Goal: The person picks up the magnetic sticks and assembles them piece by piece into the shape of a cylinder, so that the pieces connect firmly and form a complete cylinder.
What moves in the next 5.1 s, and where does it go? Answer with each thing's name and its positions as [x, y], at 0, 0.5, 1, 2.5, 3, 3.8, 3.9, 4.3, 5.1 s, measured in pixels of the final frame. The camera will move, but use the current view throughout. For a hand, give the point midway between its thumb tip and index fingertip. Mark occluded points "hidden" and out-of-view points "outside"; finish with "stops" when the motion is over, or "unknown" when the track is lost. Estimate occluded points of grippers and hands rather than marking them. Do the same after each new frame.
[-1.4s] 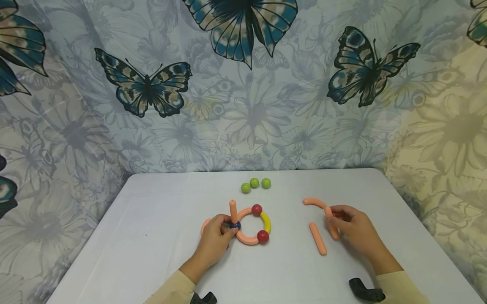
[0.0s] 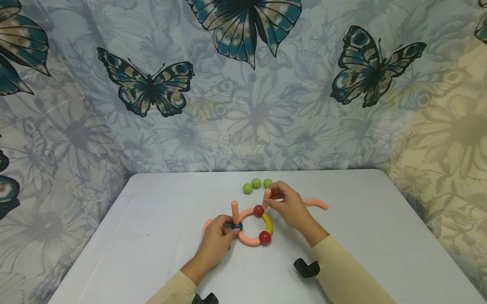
straight peach magnetic stick: [321, 242] [321, 242] [321, 242] [321, 242] [317, 235] [316, 227] [313, 225] [297, 230] [266, 222]
right hand: [273, 197] [266, 194] [269, 188] [323, 217] [316, 221] [316, 224] [314, 223] [301, 225] [270, 221]

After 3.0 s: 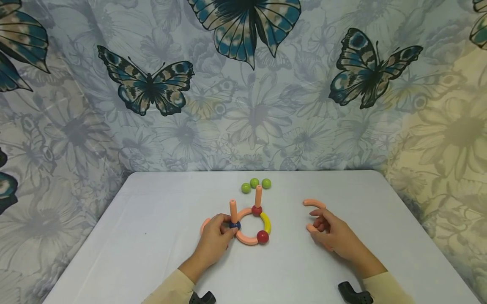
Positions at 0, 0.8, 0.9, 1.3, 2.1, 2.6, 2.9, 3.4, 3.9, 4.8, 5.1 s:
straight peach magnetic stick: [314, 234] [313, 226] [311, 225] [295, 229] [264, 221] stops
right hand: [314, 221] [313, 223] [311, 222] [299, 224] [269, 220] [268, 223] [268, 225] [269, 225] [270, 225] [283, 195] [282, 187]

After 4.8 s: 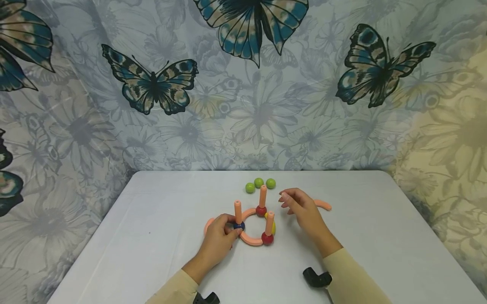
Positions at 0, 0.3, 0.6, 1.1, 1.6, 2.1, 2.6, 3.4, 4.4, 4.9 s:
right hand: [288, 195] [287, 188] [281, 185] [275, 182] [278, 188] [282, 177] [272, 179] [269, 179] [268, 180] [276, 173]

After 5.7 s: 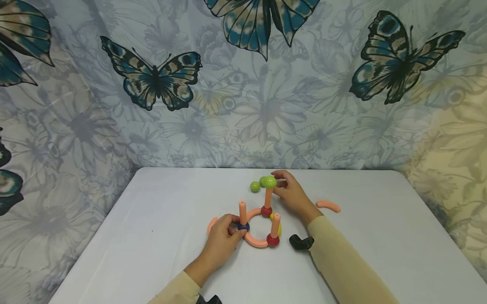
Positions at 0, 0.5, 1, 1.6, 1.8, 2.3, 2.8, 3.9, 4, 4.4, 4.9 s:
green magnetic ball: [263, 182] [263, 182] [276, 189] [295, 182] [297, 179] [280, 186] [249, 200] [244, 200] stops
right hand: [278, 181] [270, 184] [280, 188] [298, 179] [301, 177] [283, 188] [252, 201] [255, 191] [263, 184] [292, 158] [289, 164]

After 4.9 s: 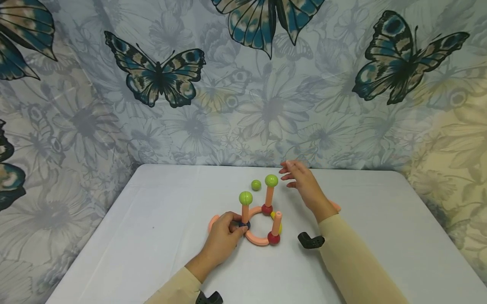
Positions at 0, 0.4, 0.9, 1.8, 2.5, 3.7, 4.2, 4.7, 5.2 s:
green magnetic ball: [256, 185] [256, 185] [256, 185] [265, 183] [295, 176] [282, 209] stops
right hand: [291, 163] [279, 169] [264, 182] [271, 184] [299, 174] [286, 211] [284, 212] [292, 218] [286, 235]

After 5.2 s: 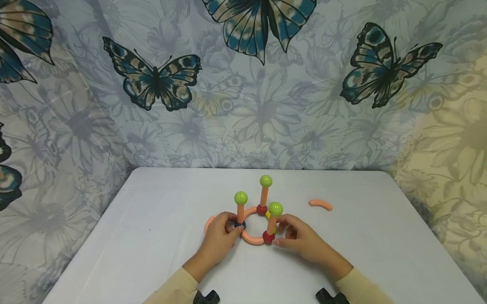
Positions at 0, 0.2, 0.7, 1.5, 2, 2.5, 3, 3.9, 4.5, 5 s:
curved peach magnetic stick: [207, 223] [207, 223] [207, 223] [199, 219] [199, 203] [220, 187] [238, 178] [245, 183] stops
left hand: [248, 224] [247, 221] [217, 198] [208, 215] [208, 200] [230, 183] [248, 177] [254, 182] [238, 189] [228, 219]
right hand: [280, 233] [278, 235] [277, 237] [292, 224] [292, 213] [279, 196] [270, 191] [266, 189] [281, 199] [282, 224]

